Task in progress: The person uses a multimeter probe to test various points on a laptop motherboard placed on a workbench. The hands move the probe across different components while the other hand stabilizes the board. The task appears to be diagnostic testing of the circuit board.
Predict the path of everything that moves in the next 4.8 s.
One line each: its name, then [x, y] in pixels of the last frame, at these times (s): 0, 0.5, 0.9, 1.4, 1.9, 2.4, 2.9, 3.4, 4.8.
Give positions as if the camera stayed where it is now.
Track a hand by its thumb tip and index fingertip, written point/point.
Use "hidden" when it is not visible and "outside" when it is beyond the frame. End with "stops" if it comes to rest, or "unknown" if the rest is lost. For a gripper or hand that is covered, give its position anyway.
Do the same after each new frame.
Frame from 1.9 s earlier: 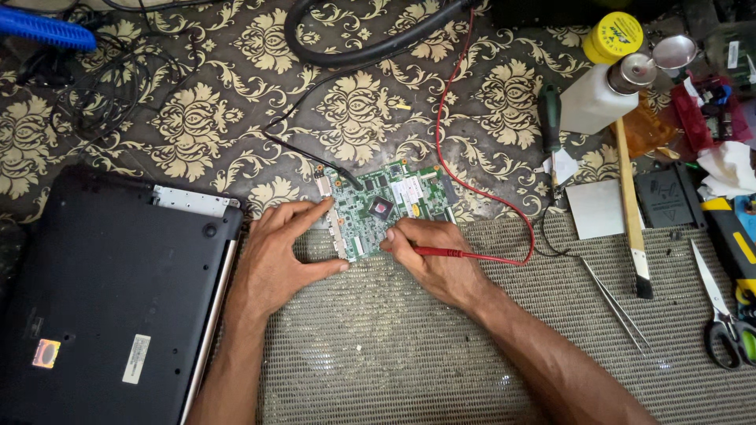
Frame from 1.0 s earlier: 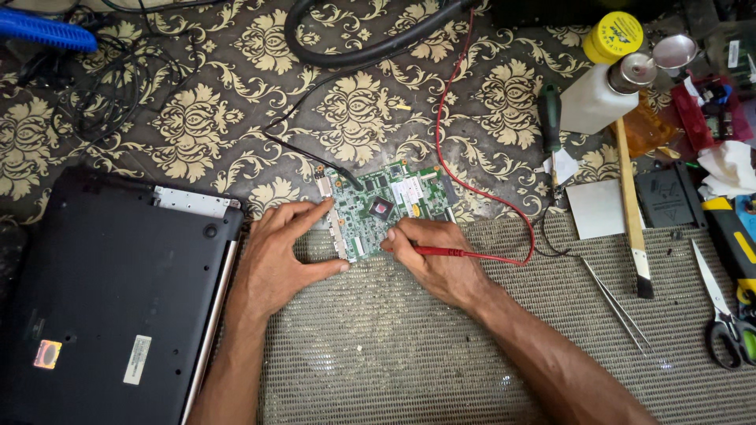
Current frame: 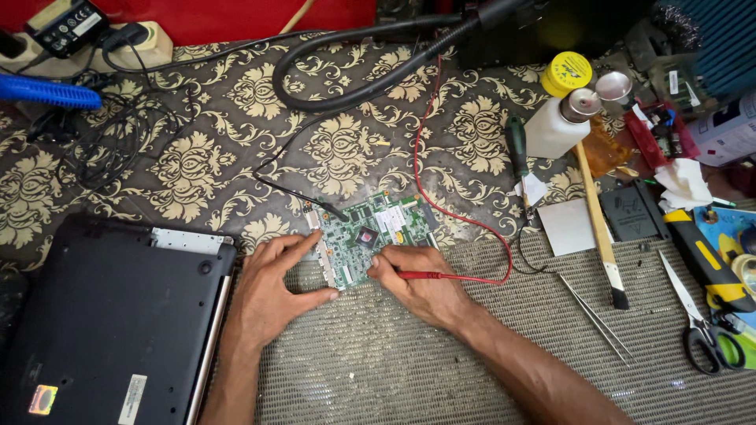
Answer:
right hand: [377, 260]/[389, 283] [374, 261]/[388, 284] [374, 260]/[387, 283] [371, 259]/[384, 283] [375, 262]/[382, 285] [375, 260]/[385, 288] [373, 264]/[397, 284] [373, 263]/[394, 284] [376, 276]/[373, 267]

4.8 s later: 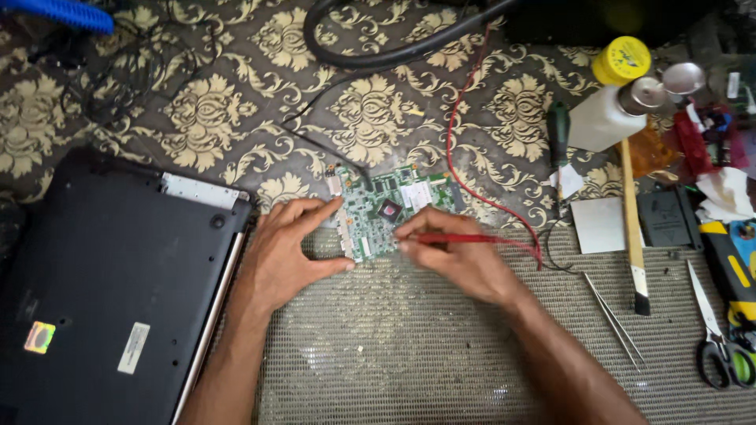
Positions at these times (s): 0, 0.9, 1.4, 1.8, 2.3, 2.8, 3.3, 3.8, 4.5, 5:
red multimeter probe: [439, 237] [402, 219] stops
right hand: [400, 250]/[398, 241] [380, 239]/[381, 239] [382, 241]/[383, 241] [382, 241]/[390, 247] [383, 242]/[390, 244] [383, 242]/[389, 246] [380, 241]/[387, 245] stops

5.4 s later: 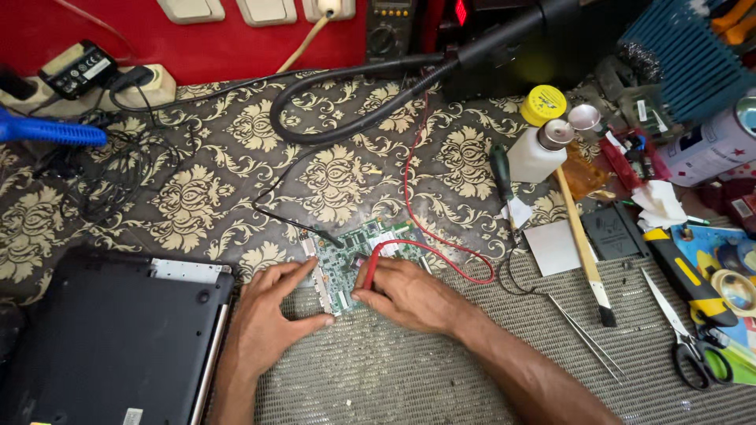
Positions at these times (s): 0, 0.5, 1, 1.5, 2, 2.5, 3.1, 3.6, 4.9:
red multimeter probe: [371, 269] [371, 269] [370, 269] [371, 270] [371, 268] [371, 270] [369, 270] [370, 271] [427, 303]
left hand: [331, 322]/[314, 259] [330, 322]/[315, 260] [331, 324]/[315, 260] [332, 322]/[315, 260] [332, 323]/[314, 258] [330, 320]/[312, 263] [330, 324]/[347, 302] [331, 325]/[317, 263] [331, 326]/[315, 265]
right hand: [355, 296]/[364, 297] [355, 296]/[362, 297] [355, 295]/[363, 298] [354, 296]/[364, 296] [356, 295]/[363, 298] [358, 298]/[361, 299] [354, 296]/[361, 298] [353, 298]/[362, 299] [396, 302]/[383, 298]

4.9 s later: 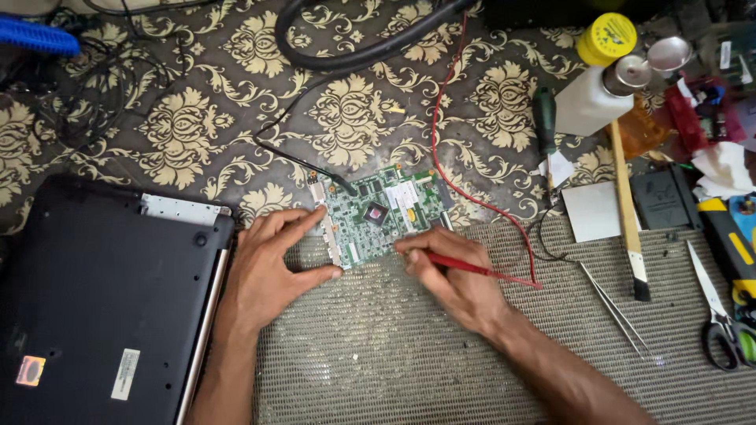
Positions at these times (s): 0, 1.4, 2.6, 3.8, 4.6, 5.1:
right hand: [412, 257]/[397, 252] [414, 249]/[410, 245] [412, 248]/[408, 244] [412, 252]/[416, 255] stops

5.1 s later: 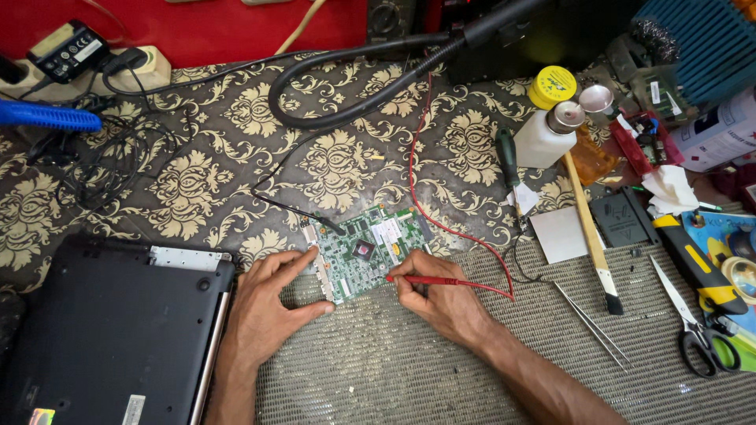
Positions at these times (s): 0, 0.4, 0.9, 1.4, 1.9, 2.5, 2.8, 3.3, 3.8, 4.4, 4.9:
red multimeter probe: [424, 280] [425, 280] [425, 281] [426, 278] [425, 278] [414, 301] [415, 296] stops

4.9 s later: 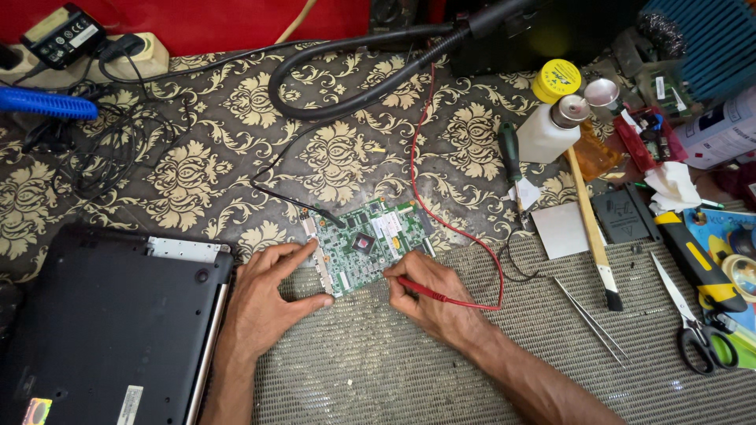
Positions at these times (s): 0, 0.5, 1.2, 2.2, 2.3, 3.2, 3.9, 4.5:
red multimeter probe: [415, 287] [414, 287] [416, 287] [411, 241] stops
right hand: [397, 278]/[402, 284] [396, 279]/[401, 284] [395, 281]/[401, 285] [388, 259]/[385, 249] [388, 260]/[386, 252] stops

